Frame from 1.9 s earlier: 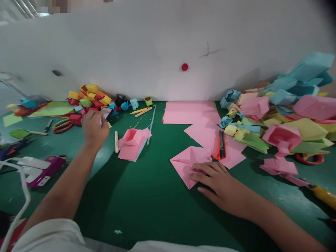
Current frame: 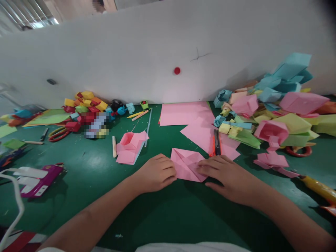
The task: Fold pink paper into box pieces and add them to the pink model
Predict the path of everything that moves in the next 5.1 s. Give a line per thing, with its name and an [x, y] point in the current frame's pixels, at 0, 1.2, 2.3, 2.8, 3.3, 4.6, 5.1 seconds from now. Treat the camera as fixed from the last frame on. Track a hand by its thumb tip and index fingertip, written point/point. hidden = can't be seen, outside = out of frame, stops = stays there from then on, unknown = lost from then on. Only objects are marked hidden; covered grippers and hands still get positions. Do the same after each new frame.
pink folded paper square: [188, 165] [192, 172] [192, 180] [192, 180] [191, 179] [190, 171] [190, 170]
left hand: [177, 177]/[176, 176] [179, 183]/[185, 166] [184, 204]/[190, 173] [183, 203]/[190, 172] [183, 197]/[189, 172] [183, 187]/[188, 178] [184, 186]/[180, 185]
right hand: [208, 182]/[195, 173] [207, 173]/[195, 171] [208, 205]/[192, 186] [199, 208]/[191, 196] [196, 203]/[190, 196] [198, 182]/[197, 184] [199, 177]/[192, 178]

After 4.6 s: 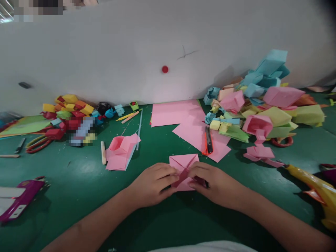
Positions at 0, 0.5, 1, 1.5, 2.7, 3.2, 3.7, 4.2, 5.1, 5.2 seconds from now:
left hand: [178, 190]/[182, 180] [178, 189]/[175, 187] [178, 193]/[175, 192] [175, 205]/[182, 197] [177, 199]/[182, 197] [177, 198]/[181, 198] [177, 196]/[181, 195] [177, 192]/[186, 184] [175, 185]/[180, 184] [174, 182]/[179, 182]
right hand: [192, 183]/[192, 185] [193, 177]/[187, 179] [199, 178]/[195, 180] [195, 176]/[188, 180] [196, 194]/[191, 195] [210, 188]/[210, 196] [213, 183]/[217, 188] [200, 176]/[204, 175] [197, 184]/[188, 171] [197, 185]/[189, 172]

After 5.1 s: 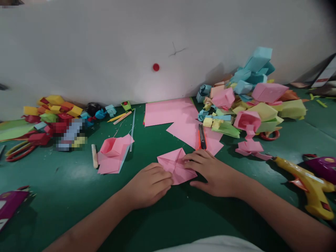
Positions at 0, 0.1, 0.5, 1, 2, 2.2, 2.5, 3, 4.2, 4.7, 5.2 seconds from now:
left hand: [169, 185]/[175, 184] [169, 182]/[174, 182] [170, 183]/[172, 162] [168, 177]/[174, 173] [168, 177]/[171, 177] [165, 174]/[172, 167] [161, 170]/[171, 159] [163, 171]/[171, 163] [168, 180]/[172, 176] [168, 181]/[172, 178] [165, 190]/[173, 182]
right hand: [192, 182]/[183, 170] [191, 183]/[183, 171] [192, 177]/[185, 176] [191, 177]/[183, 177] [189, 172]/[184, 173] [189, 169]/[183, 167] [189, 167]/[182, 160] [187, 166]/[180, 162] [187, 174]/[180, 173] [189, 174]/[180, 174] [189, 178]/[182, 176]

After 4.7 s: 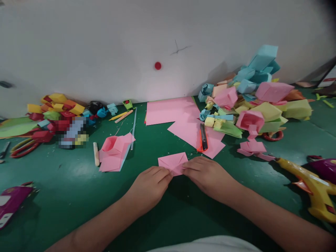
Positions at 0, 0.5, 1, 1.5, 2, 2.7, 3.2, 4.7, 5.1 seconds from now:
pink folded paper square: [173, 165] [174, 165] [174, 165] [173, 166] [174, 167] [178, 168] [179, 172] [175, 171] [179, 169]
left hand: [169, 180]/[173, 177] [165, 189]/[173, 181] [160, 183]/[169, 187] [160, 181]/[165, 186] [162, 169]/[170, 164] [165, 168]/[178, 152] [167, 170]/[172, 171] [188, 215]/[176, 172] [190, 220]/[179, 170]
right hand: [190, 174]/[181, 174] [189, 178]/[183, 175] [195, 176]/[189, 180] [197, 174]/[191, 177] [192, 176]/[193, 181] [190, 171]/[179, 155] [190, 167]/[182, 168] [191, 188]/[177, 172] [198, 187]/[181, 172]

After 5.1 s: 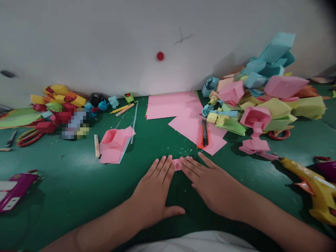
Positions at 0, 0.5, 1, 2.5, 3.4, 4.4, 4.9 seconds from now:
pink folded paper square: [177, 165] [177, 164] [184, 169] [180, 168] [179, 164] [179, 161] [176, 160]
left hand: [185, 214]/[176, 165] [184, 213]/[177, 165] [178, 184]/[181, 162] [181, 194]/[178, 170] [175, 182]/[179, 175] [170, 171]/[176, 168] [171, 172]/[177, 169]
right hand: [194, 183]/[178, 167] [194, 182]/[177, 169] [191, 162]/[181, 160] [193, 176]/[184, 167] [189, 178]/[184, 165] [193, 175]/[184, 166] [192, 169]/[187, 169]

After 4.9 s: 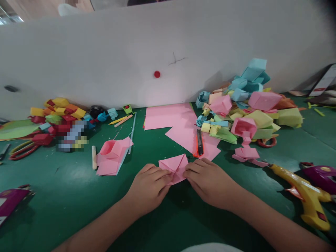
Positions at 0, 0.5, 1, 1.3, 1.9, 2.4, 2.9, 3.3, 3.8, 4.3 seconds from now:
left hand: [170, 182]/[175, 179] [167, 179]/[174, 179] [167, 178]/[173, 178] [170, 184]/[173, 181] [168, 178]/[173, 176] [165, 174]/[171, 170] [163, 173]/[167, 172] [165, 176]/[165, 181] [166, 180]/[166, 184] [165, 182]/[171, 179]
right hand: [190, 178]/[185, 179] [188, 177]/[188, 180] [191, 173]/[184, 172] [193, 174]/[187, 180] [193, 172]/[185, 175] [189, 173]/[185, 171] [186, 169]/[181, 166] [185, 170]/[181, 170] [189, 175]/[178, 173] [186, 184]/[174, 178]

